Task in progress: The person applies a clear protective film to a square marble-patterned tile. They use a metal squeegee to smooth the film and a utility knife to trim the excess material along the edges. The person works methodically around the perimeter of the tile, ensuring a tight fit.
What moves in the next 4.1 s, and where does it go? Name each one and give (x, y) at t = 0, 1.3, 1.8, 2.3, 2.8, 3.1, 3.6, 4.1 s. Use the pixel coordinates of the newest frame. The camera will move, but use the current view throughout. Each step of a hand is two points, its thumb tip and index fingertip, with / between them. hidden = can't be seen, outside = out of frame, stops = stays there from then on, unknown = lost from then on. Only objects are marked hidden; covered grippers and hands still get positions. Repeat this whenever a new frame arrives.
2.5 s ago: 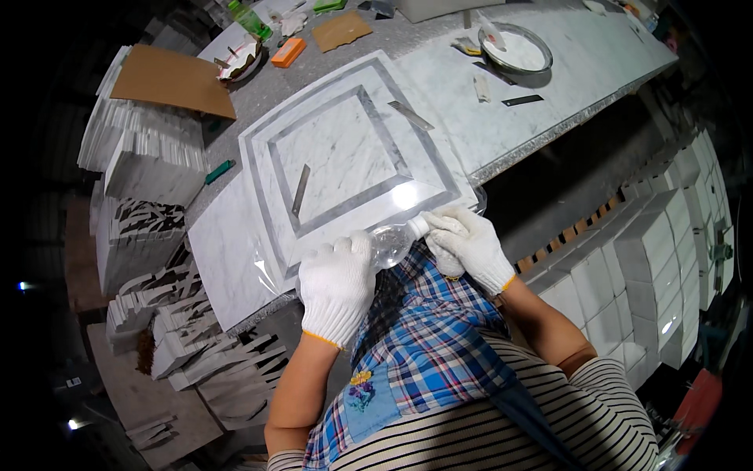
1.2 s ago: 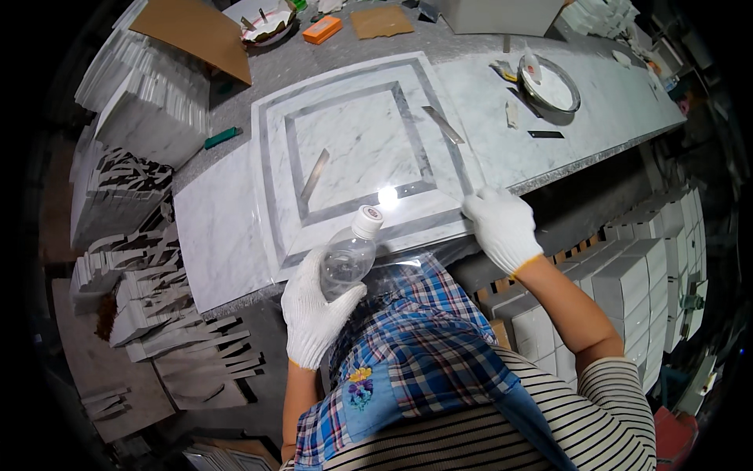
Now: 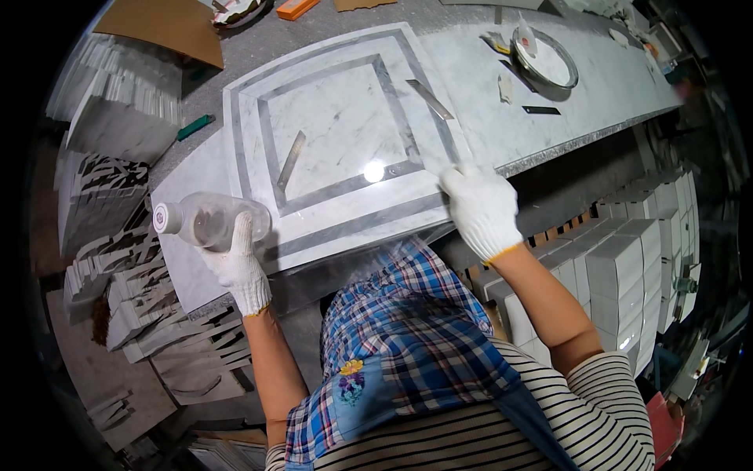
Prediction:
flat metal blade: (429, 99) (429, 99) (429, 99) (429, 99) (433, 91) (451, 110) (464, 191) (464, 188)
crumpled white rag: hidden hidden hidden (380, 238) (387, 234) (422, 239) hidden hidden
left hand: (244, 215)/(201, 212) (346, 245)/(334, 229) (378, 251)/(372, 235) (374, 207)/(373, 188) (396, 236)/(391, 214) (417, 239)/(424, 214) (431, 239)/(446, 213) (434, 233)/(442, 204)
right hand: (457, 187)/(455, 184) (466, 208)/(461, 204) (474, 196)/(474, 193) (387, 234)/(374, 174) (431, 99)/(443, 90) (460, 122)/(456, 122) (476, 202)/(472, 185) (476, 205)/(465, 181)

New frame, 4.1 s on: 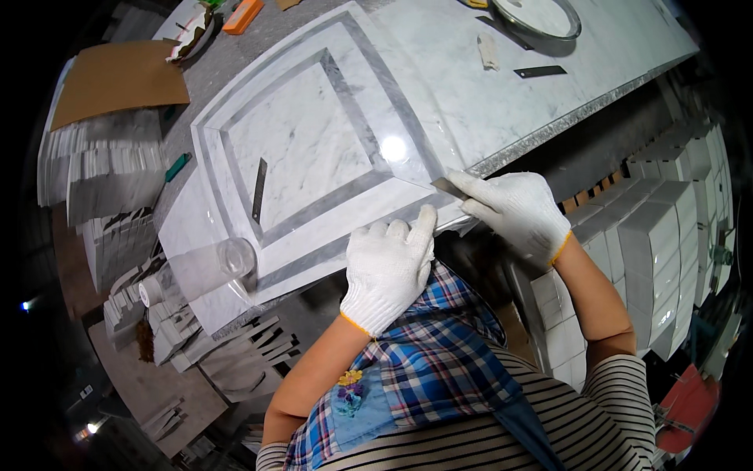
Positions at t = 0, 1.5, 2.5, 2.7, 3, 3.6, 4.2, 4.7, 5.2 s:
flat metal blade: (451, 188) (452, 191) (452, 188) (450, 189) (450, 191) (452, 190) (449, 189) (450, 191) (476, 163)
right hand: (469, 206)/(453, 177) (467, 204)/(455, 178) (468, 205)/(452, 176) (470, 204)/(451, 175) (470, 204)/(450, 176) (471, 204)/(453, 180) (464, 203)/(454, 179) (465, 204)/(456, 181) (482, 197)/(484, 148)

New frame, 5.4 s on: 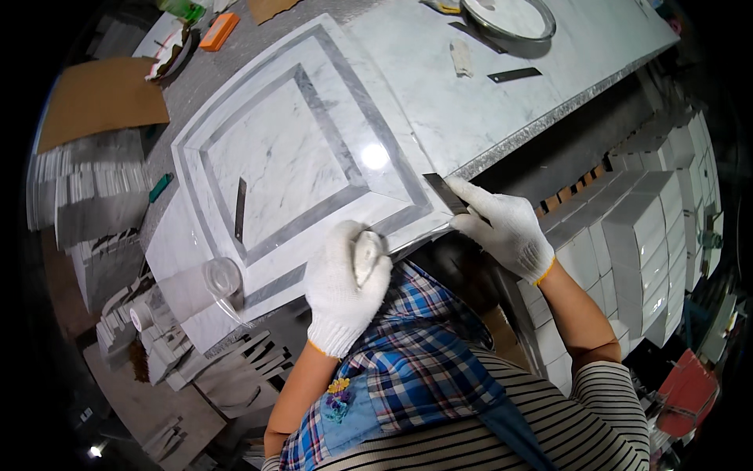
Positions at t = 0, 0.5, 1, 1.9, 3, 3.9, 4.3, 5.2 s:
flat metal blade: (445, 193) (444, 197) (415, 196) (414, 197) (408, 189) (462, 177) (505, 163) (438, 217)
crumpled white rag: (367, 254) hidden hidden hidden hidden hidden hidden (392, 323)
left hand: (383, 257)/(361, 224) (449, 306)/(467, 281) (394, 257)/(389, 223) (399, 249)/(392, 224) (402, 244)/(396, 228) (349, 189)/(336, 177) (488, 297)/(487, 286) (412, 326)/(411, 309)
right hand: (459, 219)/(455, 175) (460, 221)/(454, 183) (438, 210)/(427, 188) (436, 207)/(420, 186) (428, 203)/(416, 180) (475, 197)/(472, 171) (512, 193)/(511, 158) (452, 237)/(446, 206)

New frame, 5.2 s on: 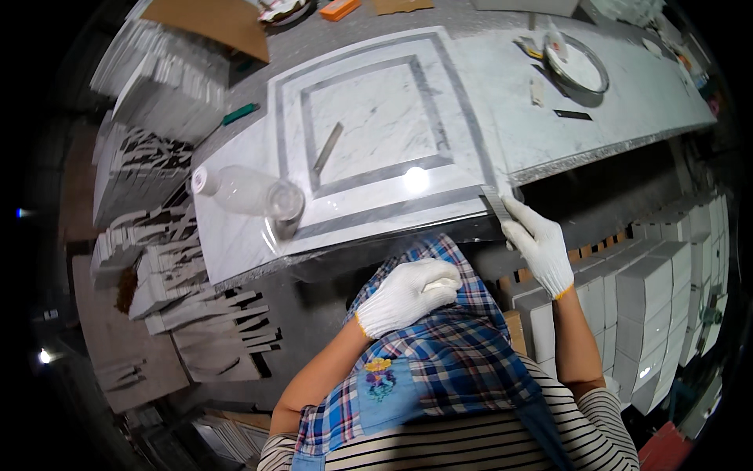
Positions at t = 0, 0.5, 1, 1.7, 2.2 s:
flat metal blade: (497, 206) (463, 201) (447, 190) (480, 174) (492, 165)
crumpled white rag: (440, 285) (334, 291) (203, 275) (218, 246) (218, 246)
left hand: (455, 294)/(456, 281) (330, 250)/(346, 259) (225, 215)/(218, 220) (291, 228)/(251, 184) (296, 196)/(264, 179)
right hand: (506, 224)/(504, 200) (463, 229)/(463, 224) (453, 214)/(453, 221) (481, 198)/(479, 206) (492, 185)/(487, 195)

